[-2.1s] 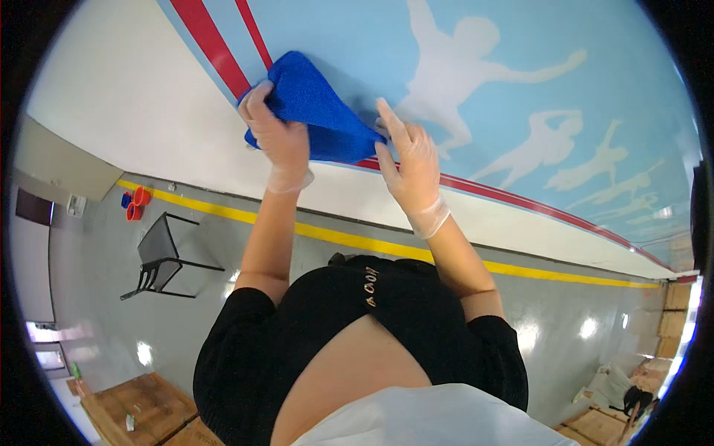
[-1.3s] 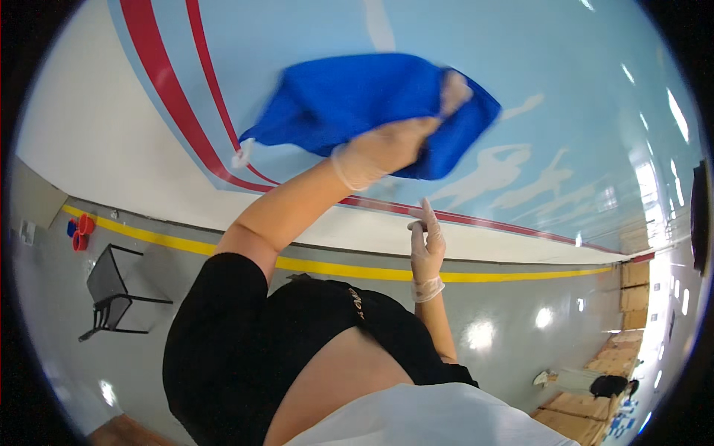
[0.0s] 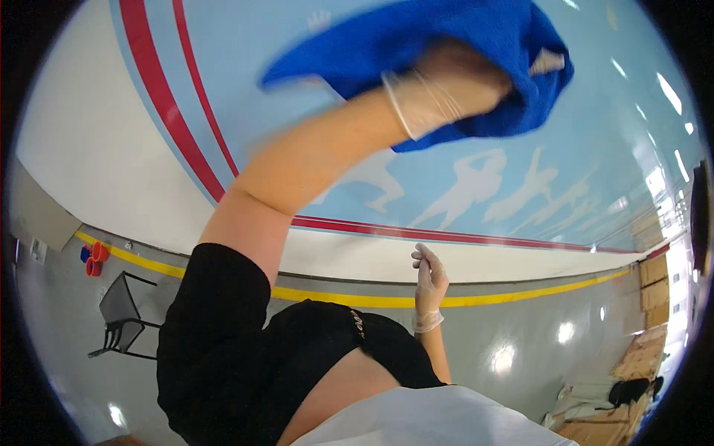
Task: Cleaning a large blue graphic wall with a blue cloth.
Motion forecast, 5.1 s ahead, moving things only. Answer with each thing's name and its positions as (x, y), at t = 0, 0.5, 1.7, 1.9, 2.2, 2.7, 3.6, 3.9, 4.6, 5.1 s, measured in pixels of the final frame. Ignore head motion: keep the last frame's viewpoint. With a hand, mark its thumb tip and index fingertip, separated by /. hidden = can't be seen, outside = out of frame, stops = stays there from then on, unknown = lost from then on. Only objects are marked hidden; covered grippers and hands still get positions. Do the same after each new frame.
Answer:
blue cleaning cloth: (446, 56) (473, 71) hidden hidden hidden (557, 69) (463, 88) (310, 102) (522, 147) (521, 149)
left hand: (536, 83)/(567, 80) (494, 67)/(565, 27) (279, 97)/(259, 61) (279, 97)/(260, 61) (279, 94)/(257, 57) (275, 88)/(255, 52) (284, 99)/(261, 54) (267, 126)/(220, 71) (343, 117)/(308, 78) (398, 150)/(373, 115)
right hand: (425, 260)/(422, 246) (463, 125)/(479, 92) unknown

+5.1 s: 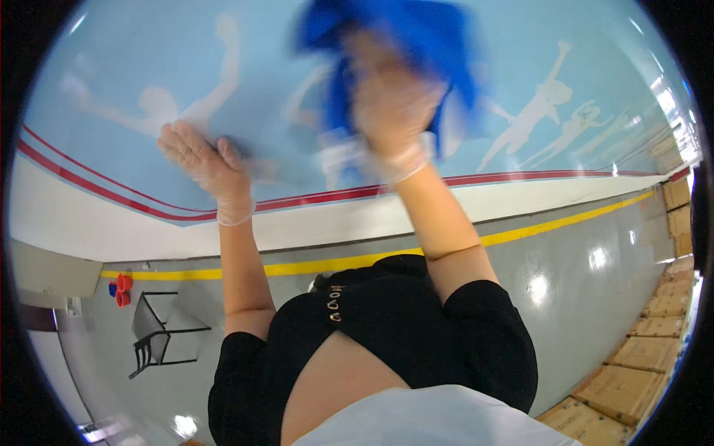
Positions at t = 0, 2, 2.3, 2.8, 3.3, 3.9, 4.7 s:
blue cleaning cloth: (396, 56) (545, 137) (379, 172) (304, 91) (350, 188) (278, 203) (447, 32)
left hand: (225, 134)/(177, 120) (311, 228)/(297, 201) (328, 234)/(315, 207) (286, 236)/(272, 209) (295, 247)/(292, 220) (282, 209)/(263, 180) outside
right hand: (355, 71)/(362, 36) (511, 115)/(530, 102) (348, 194)/(332, 187) (349, 106)/(338, 60) (348, 193)/(332, 177) (274, 208)/(280, 178) (552, 241)/(538, 234)

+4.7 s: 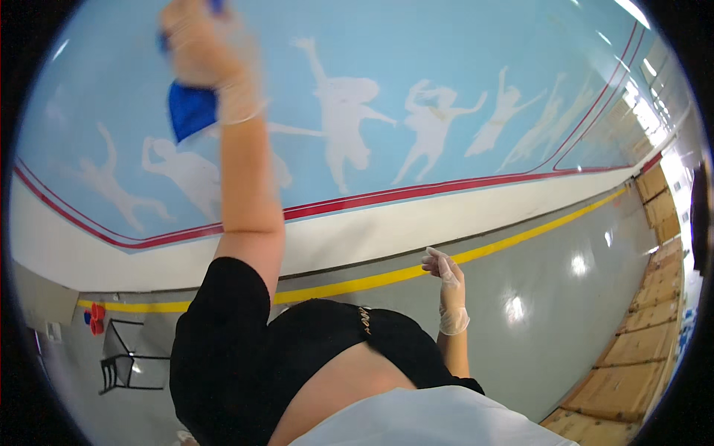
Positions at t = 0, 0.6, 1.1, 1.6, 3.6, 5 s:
blue cleaning cloth: (192, 89) (386, 46) (54, 91) outside hidden hidden
left hand: outside (414, 78)/(447, 72) unknown
right hand: (442, 258)/(429, 252) (453, 262)/(440, 257) (439, 243)/(424, 237) (446, 252)/(435, 245) (427, 247)/(419, 238) (398, 235)/(387, 229)

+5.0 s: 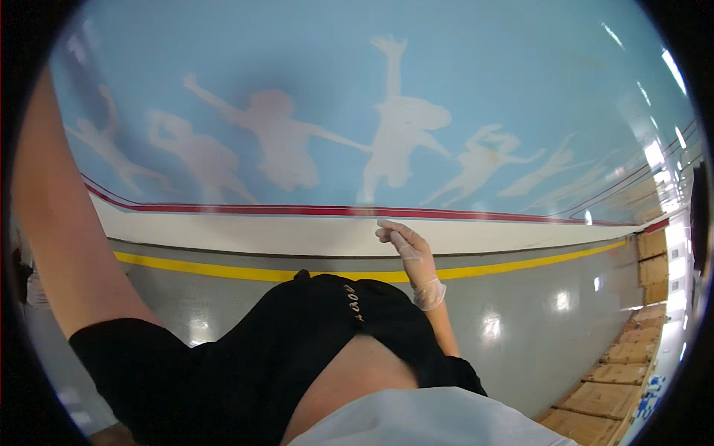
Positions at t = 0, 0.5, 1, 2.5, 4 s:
blue cleaning cloth: hidden hidden (243, 27) (468, 237) (312, 142)
right hand: (393, 234)/(383, 225) (393, 241)/(381, 228) (393, 244)/(384, 231) (455, 242)/(480, 222) (300, 153)/(283, 143)

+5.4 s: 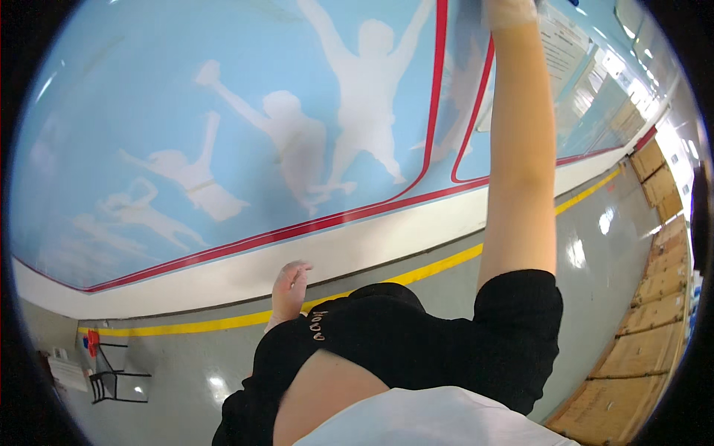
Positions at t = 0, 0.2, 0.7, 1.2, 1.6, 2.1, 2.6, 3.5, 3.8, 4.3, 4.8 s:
blue cleaning cloth: hidden (442, 46) (367, 160) outside (271, 226) outside (192, 235) hidden (291, 9) (71, 78) hidden
left hand: (300, 274)/(306, 269) (306, 276)/(311, 271) (292, 282)/(296, 275) (259, 285)/(261, 280) (244, 283)/(249, 278) (236, 288)/(239, 283) (204, 281)/(203, 269) unknown
right hand: outside (409, 48)/(442, 32) (390, 165)/(387, 134) outside (270, 236)/(246, 222) outside (184, 256)/(160, 237) (352, 222)/(346, 194) (396, 233)/(390, 213) (376, 229)/(366, 213) (334, 227)/(323, 217)

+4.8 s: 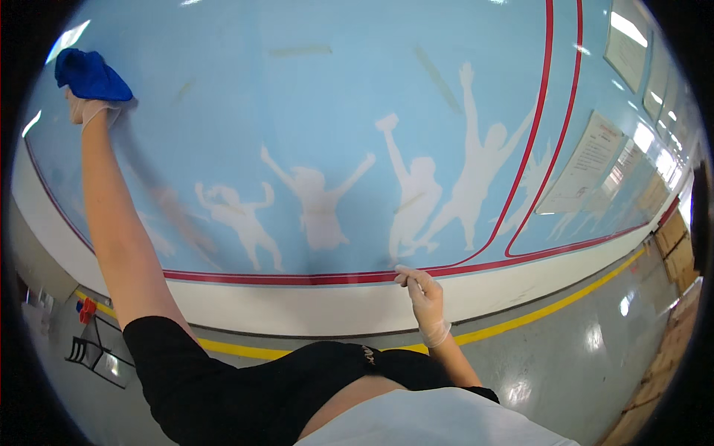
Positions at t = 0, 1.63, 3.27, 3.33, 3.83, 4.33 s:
blue cleaning cloth: (91, 76) hidden (109, 119) (121, 164) (136, 140) hidden
left hand: (88, 54)/(77, 71) (588, 58)/(588, 35) (111, 128)/(106, 130) (125, 170)/(121, 171) (132, 148)/(132, 138) (278, 109)/(281, 104)
right hand: (409, 280)/(402, 269) (514, 296)/(508, 290) (469, 296)/(460, 290) (467, 297)/(457, 291) (470, 298)/(460, 293) (471, 310)/(462, 304)

